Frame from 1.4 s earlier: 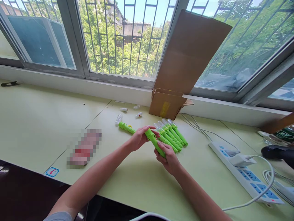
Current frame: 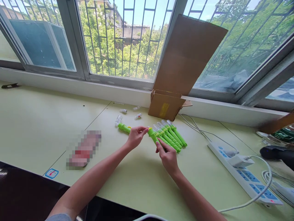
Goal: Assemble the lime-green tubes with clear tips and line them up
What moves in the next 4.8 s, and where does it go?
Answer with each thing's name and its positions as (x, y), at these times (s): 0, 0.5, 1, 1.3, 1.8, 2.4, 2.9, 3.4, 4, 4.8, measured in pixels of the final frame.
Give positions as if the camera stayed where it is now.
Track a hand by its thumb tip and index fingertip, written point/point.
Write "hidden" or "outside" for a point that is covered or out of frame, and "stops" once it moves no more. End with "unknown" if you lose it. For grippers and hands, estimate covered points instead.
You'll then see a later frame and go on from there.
left hand: (149, 130)/(150, 130) (147, 132)/(149, 134) (148, 133)/(149, 137) (149, 134)/(152, 136) (149, 133)/(152, 129) (146, 132)/(148, 131) (144, 133)/(146, 133) (144, 132)/(145, 134) (145, 133)/(145, 133) (148, 131)/(147, 132)
right hand: (157, 143)/(155, 139) (156, 144)/(154, 140) (157, 143)/(154, 140) (157, 143)/(153, 141) (158, 142)/(154, 142) (157, 143)/(152, 143) (157, 142)/(153, 144) (157, 143)/(152, 143) (157, 143)/(154, 140) (158, 142)/(154, 145)

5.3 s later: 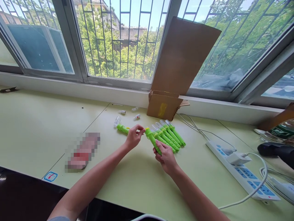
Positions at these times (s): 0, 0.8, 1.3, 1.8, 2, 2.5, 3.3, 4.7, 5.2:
lime-green tube with yellow switch: (154, 142) (156, 141) (161, 138) (151, 141) (151, 141) (153, 145) (155, 146) (160, 153) (165, 150)
left hand: (146, 130)/(145, 132) (148, 132)/(147, 133) (151, 137)/(150, 138) (146, 130)/(144, 132) (148, 134)/(145, 133) (150, 142)/(148, 139) (152, 141)/(150, 140) (154, 140)/(152, 138) (158, 151)/(157, 152)
right hand: (157, 141)/(153, 144) (154, 144)/(153, 148) (163, 139)/(159, 143) (152, 145)/(150, 144) (153, 145)/(151, 143) (151, 150)/(150, 136) (152, 148)/(152, 135) (156, 145)/(155, 135) (163, 141)/(159, 140)

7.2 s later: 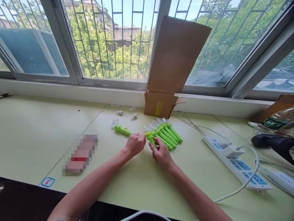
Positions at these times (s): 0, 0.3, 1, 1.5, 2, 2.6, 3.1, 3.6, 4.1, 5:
right hand: (149, 144)/(151, 142) (149, 144)/(149, 142) (150, 142)/(149, 140) (150, 142)/(148, 140) (149, 143)/(148, 141) (150, 142)/(150, 148) stops

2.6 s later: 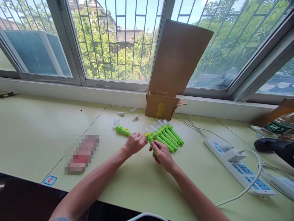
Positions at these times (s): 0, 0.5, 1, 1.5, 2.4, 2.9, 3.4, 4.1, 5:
left hand: (145, 139)/(143, 142) (145, 139)/(146, 139) (146, 141)/(146, 139) (144, 141)/(145, 141) (144, 140)/(145, 140) (147, 141)/(145, 138) (146, 140)/(146, 139) (151, 141)/(148, 137) (152, 140)/(151, 137)

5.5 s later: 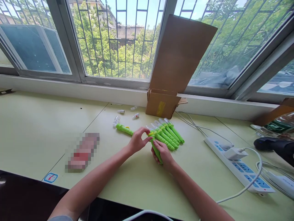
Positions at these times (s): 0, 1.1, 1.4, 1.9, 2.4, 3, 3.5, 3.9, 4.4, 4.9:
lime-green tube with yellow switch: (156, 149) (157, 149) (157, 149) (155, 143) (154, 143) (155, 146) (156, 145) (156, 146) (155, 146) (155, 143)
right hand: (154, 141)/(153, 147) (156, 143)/(156, 151) (155, 146)/(154, 148) (152, 142)/(150, 140) (152, 143)/(152, 148) (153, 142)/(153, 149) (154, 142)/(151, 145) (155, 141)/(150, 143) (154, 140)/(150, 144) (152, 142)/(152, 146)

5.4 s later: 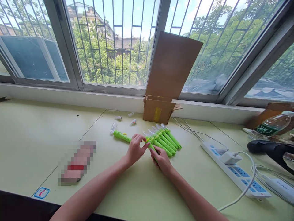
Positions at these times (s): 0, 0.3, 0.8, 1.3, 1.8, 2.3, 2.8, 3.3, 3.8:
right hand: (150, 149)/(152, 156) (150, 149)/(153, 156) (151, 148)/(150, 153) (149, 151)/(150, 148) (149, 149)/(149, 150) (150, 148)/(149, 152) (149, 151)/(150, 149) (150, 147)/(149, 154) (149, 151)/(150, 150)

